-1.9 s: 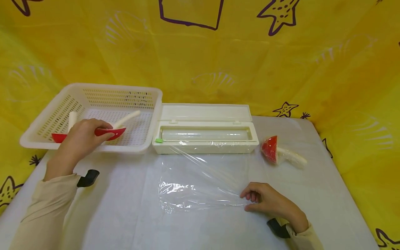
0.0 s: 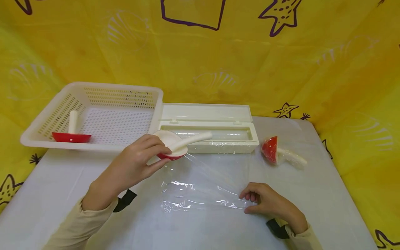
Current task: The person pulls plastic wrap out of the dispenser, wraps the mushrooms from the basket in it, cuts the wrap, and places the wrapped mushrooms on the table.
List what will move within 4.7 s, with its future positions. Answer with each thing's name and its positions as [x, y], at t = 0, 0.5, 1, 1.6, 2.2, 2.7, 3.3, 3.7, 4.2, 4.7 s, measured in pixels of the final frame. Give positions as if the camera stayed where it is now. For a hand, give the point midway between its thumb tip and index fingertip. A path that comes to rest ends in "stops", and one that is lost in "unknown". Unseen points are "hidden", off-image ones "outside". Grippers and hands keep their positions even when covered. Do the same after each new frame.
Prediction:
red-capped toy mushroom with white stem: [176, 146] [194, 160] [199, 168] [201, 170] [203, 170] [203, 170] [202, 174] stops
left hand: [166, 159] [185, 174] [193, 181] [191, 182] [193, 182] [197, 183] [186, 182] [172, 192] [159, 202] [158, 192]

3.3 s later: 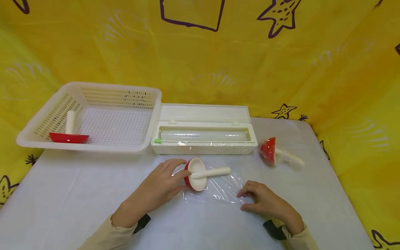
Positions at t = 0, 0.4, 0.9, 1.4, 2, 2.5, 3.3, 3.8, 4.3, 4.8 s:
red-capped toy mushroom with white stem: [201, 174] [200, 174] [200, 174] [200, 174] [199, 169] [198, 165] [199, 161] [196, 165] stops
sheet of clear plastic wrap: [204, 182] [203, 182] [203, 182] [203, 180] [203, 172] [204, 163] [204, 158] [203, 161] stops
left hand: [184, 183] [170, 193] [157, 203] [156, 193] [157, 181] [159, 166] [167, 146] [179, 153] stops
right hand: [238, 206] [238, 206] [239, 210] [241, 205] [245, 190] [245, 168] [236, 154] [210, 171] [209, 168] [217, 171]

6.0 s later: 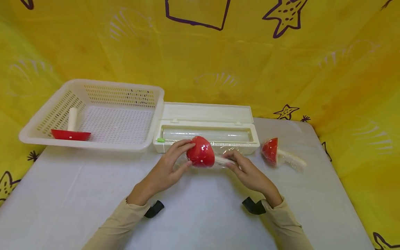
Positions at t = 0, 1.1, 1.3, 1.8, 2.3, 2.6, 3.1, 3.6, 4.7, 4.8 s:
red-capped toy mushroom with white stem: [204, 154] [203, 157] [203, 157] [202, 156] [202, 148] [202, 145] [202, 134] [203, 127] [201, 124] [201, 124]
sheet of clear plastic wrap: [209, 154] [211, 156] [211, 156] [210, 155] [209, 150] [209, 147] [209, 137] [210, 131] stops
left hand: [191, 156] [195, 160] [195, 159] [195, 159] [196, 150] [196, 146] [196, 135] [196, 128] [195, 124] [195, 124]
right hand: [222, 163] [218, 171] [219, 168] [220, 167] [221, 155] [220, 154] [224, 142] [225, 135] [228, 131] [229, 131]

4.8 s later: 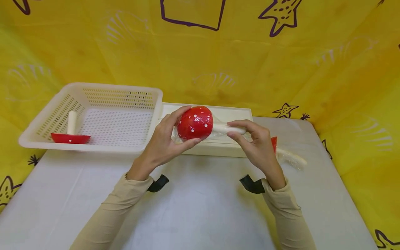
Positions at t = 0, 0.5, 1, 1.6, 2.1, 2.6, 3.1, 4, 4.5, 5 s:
red-capped toy mushroom with white stem: [199, 124] [201, 125] [200, 126] [201, 146] [199, 167] [199, 178] [200, 175] [200, 171] stops
sheet of clear plastic wrap: [208, 128] [213, 130] [212, 131] hidden [207, 167] [205, 171] [206, 169] [199, 168] stops
left hand: [193, 125] [193, 126] [192, 128] [193, 146] [194, 164] [191, 167] [190, 168] [181, 156] [168, 153] [163, 152]
right hand: [227, 131] [229, 133] [230, 134] [232, 154] [225, 173] [219, 185] [216, 183] [219, 172] [203, 156] [182, 143]

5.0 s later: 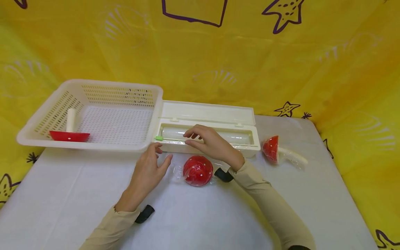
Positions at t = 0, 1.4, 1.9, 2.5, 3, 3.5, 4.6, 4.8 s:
green sliding cutter of the wrap dispenser: [159, 138] [159, 138] [161, 138] [164, 140] [167, 140] [186, 141] [209, 143] [211, 143]
left hand: [163, 151] [160, 143] [160, 136] stops
right hand: [182, 141] [165, 141] [158, 140] [161, 141] [165, 141] [184, 142] [206, 145] [209, 145]

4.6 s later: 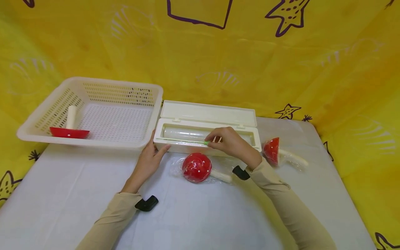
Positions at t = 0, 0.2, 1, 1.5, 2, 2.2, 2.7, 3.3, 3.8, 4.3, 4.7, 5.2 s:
green sliding cutter of the wrap dispenser: [207, 143] [209, 143] [230, 145] [237, 146] [257, 148] stops
left hand: [160, 136] [159, 136] [160, 136] [159, 136] [159, 136] [160, 136] [158, 142] [167, 146] [175, 157] [180, 167] [178, 175] [190, 168]
right hand: [205, 145] [207, 145] [228, 146] [237, 147] [256, 149] [257, 149] [258, 148] [245, 153] [238, 170] [224, 195] [216, 183] [210, 198]

